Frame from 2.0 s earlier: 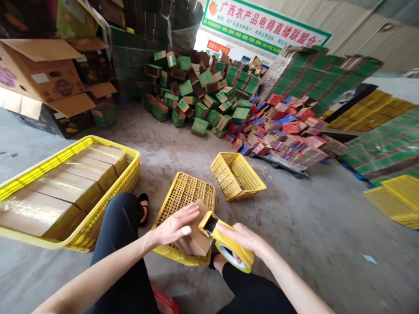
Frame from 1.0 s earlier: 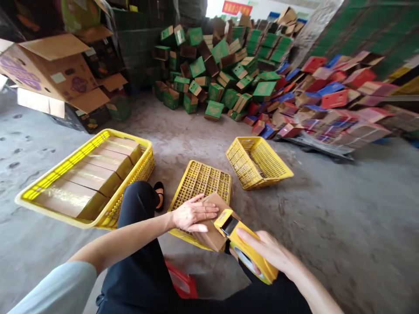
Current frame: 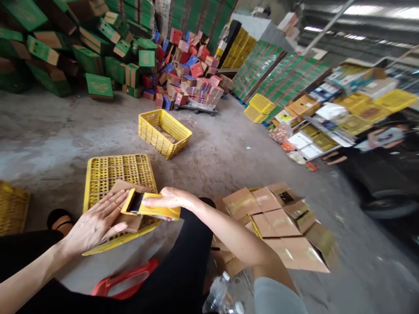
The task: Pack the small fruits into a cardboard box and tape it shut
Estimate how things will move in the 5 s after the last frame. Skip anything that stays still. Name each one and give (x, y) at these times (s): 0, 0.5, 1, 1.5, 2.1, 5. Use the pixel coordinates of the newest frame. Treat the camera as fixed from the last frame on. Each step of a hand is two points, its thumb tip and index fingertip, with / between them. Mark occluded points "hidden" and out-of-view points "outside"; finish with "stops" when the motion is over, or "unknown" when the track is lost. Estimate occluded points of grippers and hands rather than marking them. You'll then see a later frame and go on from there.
small brown cardboard box: (128, 206) (135, 200) (128, 199) (129, 196) (131, 196) (122, 224)
yellow tape dispenser: (161, 204) (161, 201) (172, 206) (174, 205) (177, 211) (130, 214)
left hand: (128, 224)/(131, 197) (134, 216)/(138, 187) (125, 215)/(129, 187) (139, 228)/(149, 191) (138, 227)/(151, 196) (87, 217)/(98, 203)

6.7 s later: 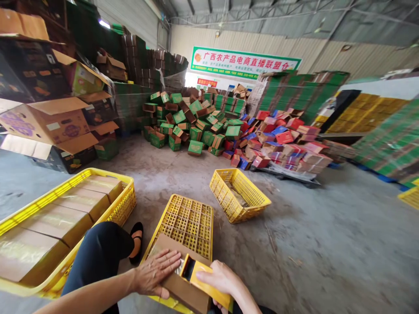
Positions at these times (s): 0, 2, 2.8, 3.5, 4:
yellow tape dispenser: (206, 281) (227, 300) (236, 310) outside outside
left hand: (167, 298)/(181, 261) outside/(205, 281) outside/(208, 285) outside/(212, 290) outside/(218, 300)
right hand: (201, 273)/(207, 287) (220, 293)/(230, 307) unknown

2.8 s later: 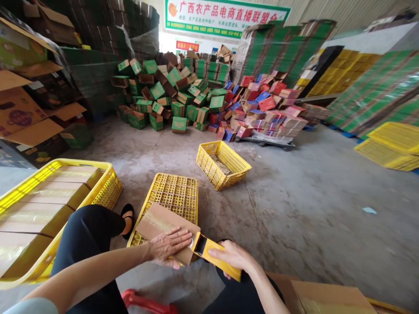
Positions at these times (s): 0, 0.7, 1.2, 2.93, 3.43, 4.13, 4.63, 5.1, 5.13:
small brown cardboard box: (167, 233) (168, 230) (169, 230) (179, 234) (149, 218) (158, 219) stops
yellow tape dispenser: (215, 253) (222, 259) (221, 260) (213, 236) (180, 217) (181, 229) (185, 249) (188, 250) (190, 251)
left hand: (179, 269)/(192, 240) (181, 269)/(195, 243) (187, 274)/(201, 249) (152, 210)/(164, 219) (140, 212)/(155, 196) (151, 215)/(165, 204) (154, 218)/(167, 205) (159, 235)/(176, 205) (159, 234)/(176, 204)

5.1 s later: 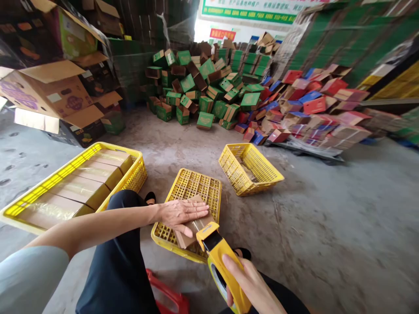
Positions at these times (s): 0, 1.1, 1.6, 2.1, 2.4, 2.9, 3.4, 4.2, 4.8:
yellow tape dispenser: (224, 267) (224, 277) (224, 293) (220, 280) (219, 274) (218, 272) (216, 240) (214, 201) (214, 201)
left hand: (190, 238)/(209, 211) (192, 246)/(212, 226) (192, 251)/(211, 238) (192, 247)/(210, 234) (193, 250)/(211, 234) (192, 254)/(212, 234) (193, 251)/(212, 229) (202, 240)/(215, 214) (194, 238)/(196, 204)
right hand: (223, 253)/(222, 275) (225, 270)/(220, 281) (222, 280)/(219, 292) (217, 264)/(216, 281) (215, 256)/(215, 276) (213, 247)/(214, 271) unknown

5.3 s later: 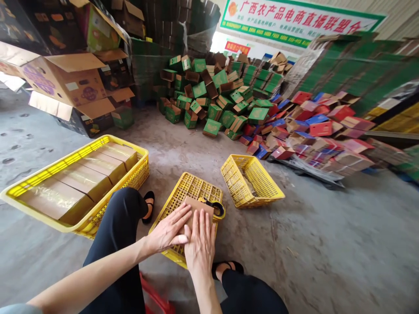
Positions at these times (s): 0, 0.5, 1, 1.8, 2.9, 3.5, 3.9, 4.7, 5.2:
left hand: (188, 244)/(193, 211) (195, 237)/(198, 204) (196, 243)/(196, 206) (193, 259)/(203, 234) (188, 244)/(199, 218) (197, 256)/(207, 224) (189, 238)/(196, 210) (191, 260)/(200, 219) (181, 229)/(186, 205)
right hand: (188, 227)/(197, 209) (191, 222)/(198, 204) (196, 206)/(195, 196) (192, 197)/(192, 191) (201, 235)/(203, 213) (209, 230)/(213, 211) (200, 224)/(206, 205) (191, 243)/(199, 221) (195, 235)/(207, 217)

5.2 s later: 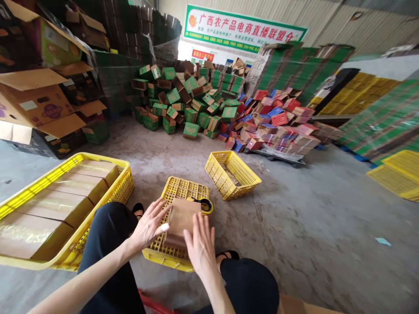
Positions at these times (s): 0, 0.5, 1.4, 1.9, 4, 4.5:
small brown cardboard box: (183, 223) (184, 222) (184, 223) (182, 221) (178, 226) (179, 235)
left hand: (171, 228)/(173, 205) (181, 217)/(178, 198) (176, 246)/(181, 230) (174, 229)/(175, 210) (209, 257)/(204, 224) (186, 262)/(183, 238)
right hand: (185, 231)/(194, 212) (193, 215)/(202, 203) (188, 251)/(183, 237) (191, 237)/(191, 219) unknown

